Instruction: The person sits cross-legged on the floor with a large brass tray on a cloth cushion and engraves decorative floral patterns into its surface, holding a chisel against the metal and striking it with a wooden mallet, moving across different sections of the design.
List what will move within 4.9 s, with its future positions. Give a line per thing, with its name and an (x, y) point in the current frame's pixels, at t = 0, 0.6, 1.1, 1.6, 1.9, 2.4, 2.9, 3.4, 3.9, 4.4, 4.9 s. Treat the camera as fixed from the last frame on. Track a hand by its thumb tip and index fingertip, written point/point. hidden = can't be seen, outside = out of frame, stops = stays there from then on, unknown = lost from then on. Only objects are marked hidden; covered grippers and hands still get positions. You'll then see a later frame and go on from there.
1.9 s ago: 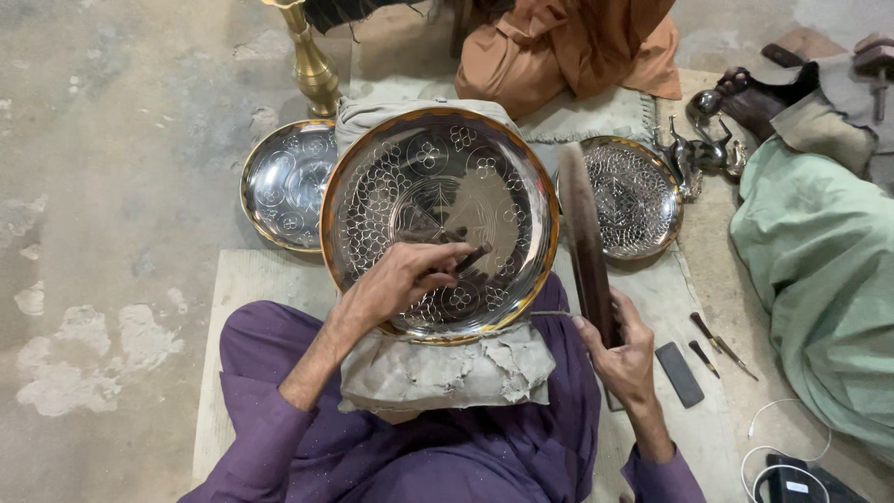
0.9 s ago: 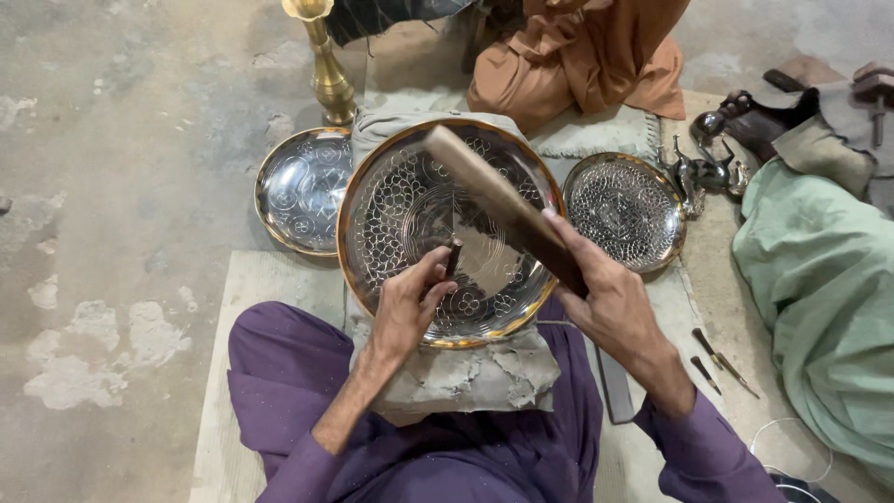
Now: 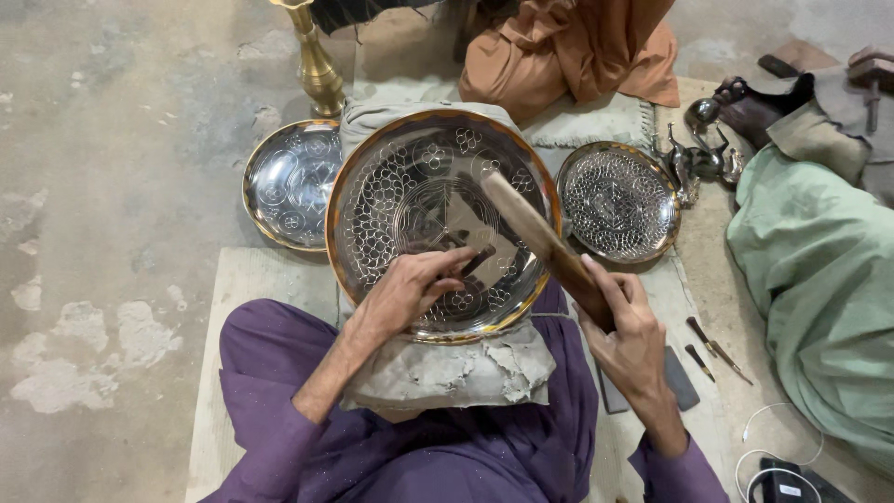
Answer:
wooden stick mallet: (557, 261) (584, 267) (609, 278) (585, 322) (547, 314) (544, 280) (518, 235) (485, 211) (519, 225) (527, 257) (535, 268)
small dark metal chisel: (472, 263) (477, 269) (479, 274) (484, 290) (484, 290) (477, 274) (444, 260) (423, 265) (448, 261) (460, 271) (472, 273)
left hand: (460, 288)/(474, 246) (462, 289)/(479, 250) (464, 296)/(488, 261) (464, 298)/(498, 282) (464, 297)/(496, 283) (456, 294)/(474, 258) (440, 283)/(438, 247) (435, 285)/(420, 254) (451, 285)/(444, 247) (455, 290)/(460, 253) (460, 293)/(473, 256)
right hand: (582, 310)/(590, 257) (581, 312)/(595, 262) (574, 320)/(589, 294) (567, 333)/(581, 318) (559, 333)/(567, 318) (584, 312)/(578, 282) (567, 275)/(544, 218) (542, 255)/(507, 185) (575, 260)/(549, 206) (586, 285)/(565, 242) (586, 307)/(569, 268)

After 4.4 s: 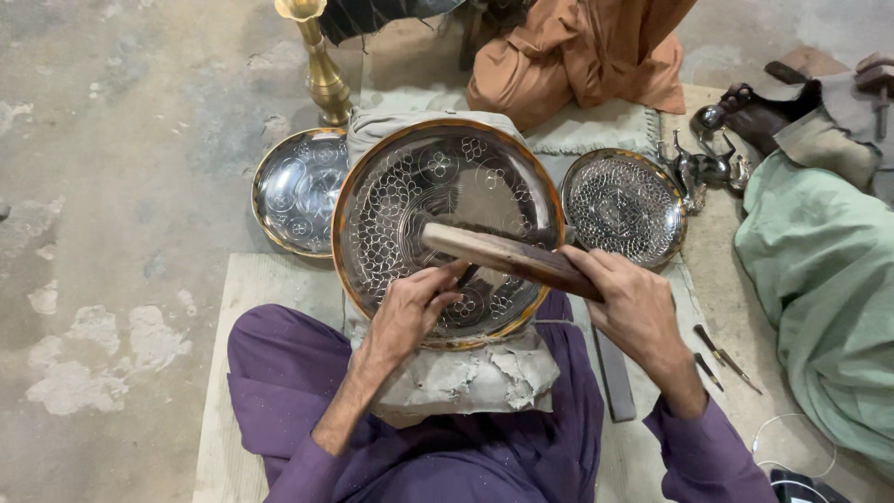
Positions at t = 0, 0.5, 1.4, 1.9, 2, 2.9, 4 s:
wooden stick mallet: (531, 264) (539, 274) (602, 279) (535, 224) (532, 211) (522, 249) (534, 262)
small dark metal chisel: (464, 278) (476, 280) (481, 287) (449, 274) (444, 271) (439, 275) (467, 280)
left hand: (460, 296)/(464, 260) (464, 299)/(477, 263) (457, 310)/(483, 273) (447, 297)/(443, 259) (440, 297)/(437, 260) (446, 296)/(431, 260) (458, 303)/(464, 261)
right hand: (590, 292)/(569, 249) (590, 314)/(574, 275) (574, 319)/(592, 284) (559, 270)/(568, 215) (548, 264)/(546, 192) (559, 266)/(511, 219) (574, 290)/(550, 243)

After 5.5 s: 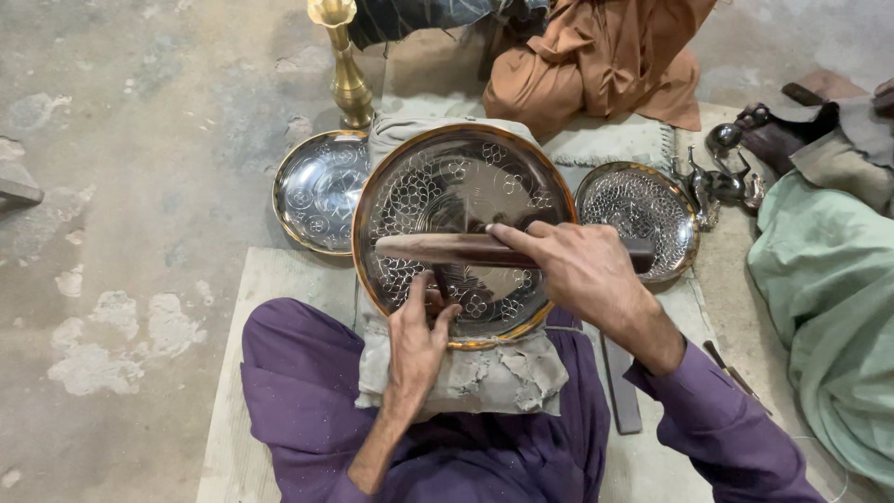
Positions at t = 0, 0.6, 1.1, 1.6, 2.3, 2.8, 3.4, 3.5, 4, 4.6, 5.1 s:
wooden stick mallet: (508, 250) (516, 226) (507, 247) (527, 259) (568, 307) (598, 252) (546, 242) (534, 242) (506, 218) (540, 239) (531, 245)
small dark metal chisel: (441, 285) (451, 280) (458, 284) (472, 281) (493, 303) (487, 289) (469, 284) (467, 283) (444, 287) (453, 282) (457, 285)
left hand: (453, 306)/(436, 272) (460, 302)/(446, 265) (460, 305)/(454, 267) (465, 309)/(467, 268) (470, 324)/(503, 290) (469, 316)/(482, 274) (461, 311)/(464, 271) (458, 313)/(460, 271) (458, 313)/(438, 277) (463, 308)/(449, 269) (462, 311)/(451, 272)
right hand: (548, 264)/(491, 224) (559, 251)/(525, 196) (560, 272)/(515, 224) (585, 295)/(555, 241) (590, 347)/(593, 319) (586, 311)/(611, 252) (593, 288)/(574, 225) (586, 294)/(560, 230) (550, 265)/(525, 200) (590, 264)/(549, 214) (584, 280)/(547, 224)

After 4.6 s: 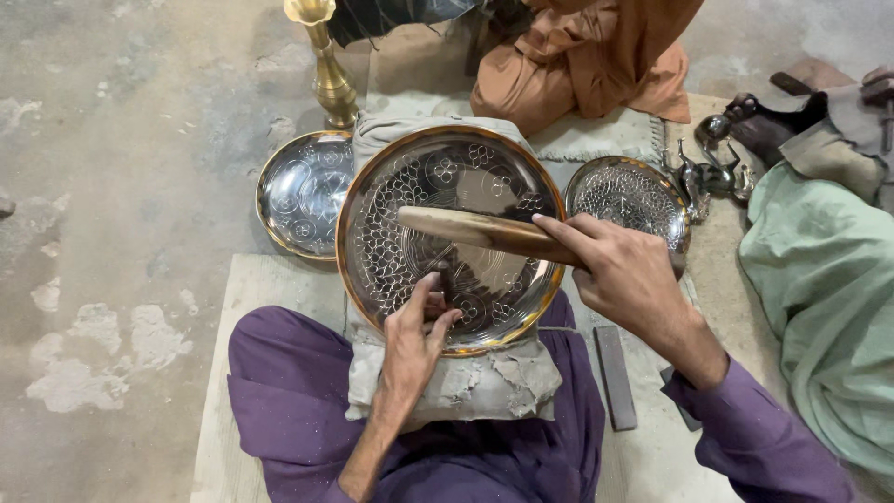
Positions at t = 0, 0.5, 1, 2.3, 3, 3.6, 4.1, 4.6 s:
wooden stick mallet: (531, 240) (522, 246) (503, 219) (541, 236) (578, 330) (551, 269) (510, 243) (547, 246)
small dark metal chisel: (444, 285) (448, 287) (448, 288) (470, 294) (473, 296) (437, 293) (433, 302) (433, 303)
left hand: (454, 311)/(440, 271) (454, 314)/(442, 274) (454, 315)/(442, 275) (460, 320)/(465, 279) (462, 322)/(472, 280) (453, 317)/(431, 281) (452, 321)/(432, 296) (454, 317)/(432, 298)
right hand: (582, 265)/(540, 215) (577, 280)/(537, 224) (551, 271)/(524, 205) (570, 296)/(563, 231) (599, 382)/(603, 325) (582, 291)/(544, 243) (550, 267)/(507, 219) (576, 252)/(525, 222)

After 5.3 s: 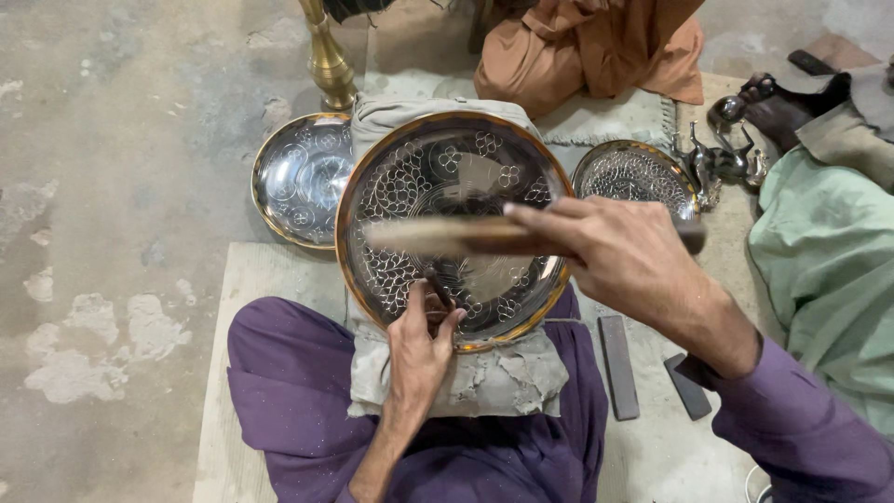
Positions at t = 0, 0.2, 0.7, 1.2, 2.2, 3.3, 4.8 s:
wooden stick mallet: (531, 236) (511, 210) (541, 229) (593, 266) (577, 264) (554, 244) (584, 254)
small dark metal chisel: (440, 293) (443, 288) (462, 284) (488, 299) (447, 284) (441, 297) (473, 283)
left hand: (456, 310)/(439, 288) (459, 309)/(438, 281) (464, 311)/(457, 273) (478, 322)/(497, 281) (461, 310)/(438, 270) (464, 310)/(437, 290) (472, 309)/(470, 268)
right hand: (553, 248)/(512, 211) (566, 249)/(532, 183) (594, 272)/(560, 206) (609, 315)/(614, 252) (599, 285)/(562, 238) (570, 247)/(516, 220) (613, 267)/(564, 224)

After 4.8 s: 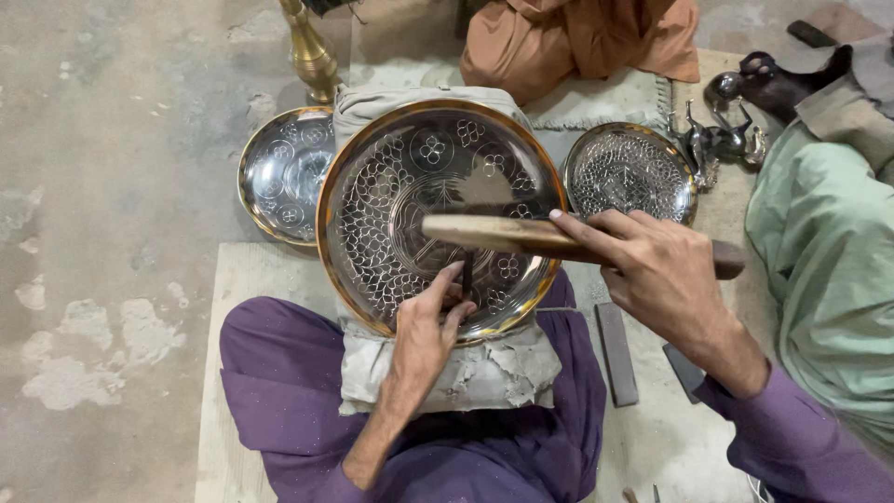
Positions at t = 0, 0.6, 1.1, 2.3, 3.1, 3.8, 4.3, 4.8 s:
wooden stick mallet: (576, 242) (633, 289) (597, 345) (585, 362) (648, 364) (608, 353) (598, 346) (609, 305)
small dark metal chisel: (467, 275) (493, 300) (484, 288) (509, 330) (514, 321) (509, 304) (504, 305) (463, 273)
left hand: (467, 302)/(463, 260) (474, 326)/(512, 284) (480, 314)/(502, 272) (483, 342)/(525, 320) (491, 328)/(524, 308) (484, 322)/(517, 291) (481, 319)/(512, 292) (474, 301)/(458, 254)
right hand: (606, 254)/(555, 212) (613, 332)/(644, 277) (606, 382)/(619, 327) (610, 385)/(615, 358) (614, 366)/(651, 345) (608, 373)/(634, 340) (604, 371)/(618, 329) (613, 343)/(627, 293)

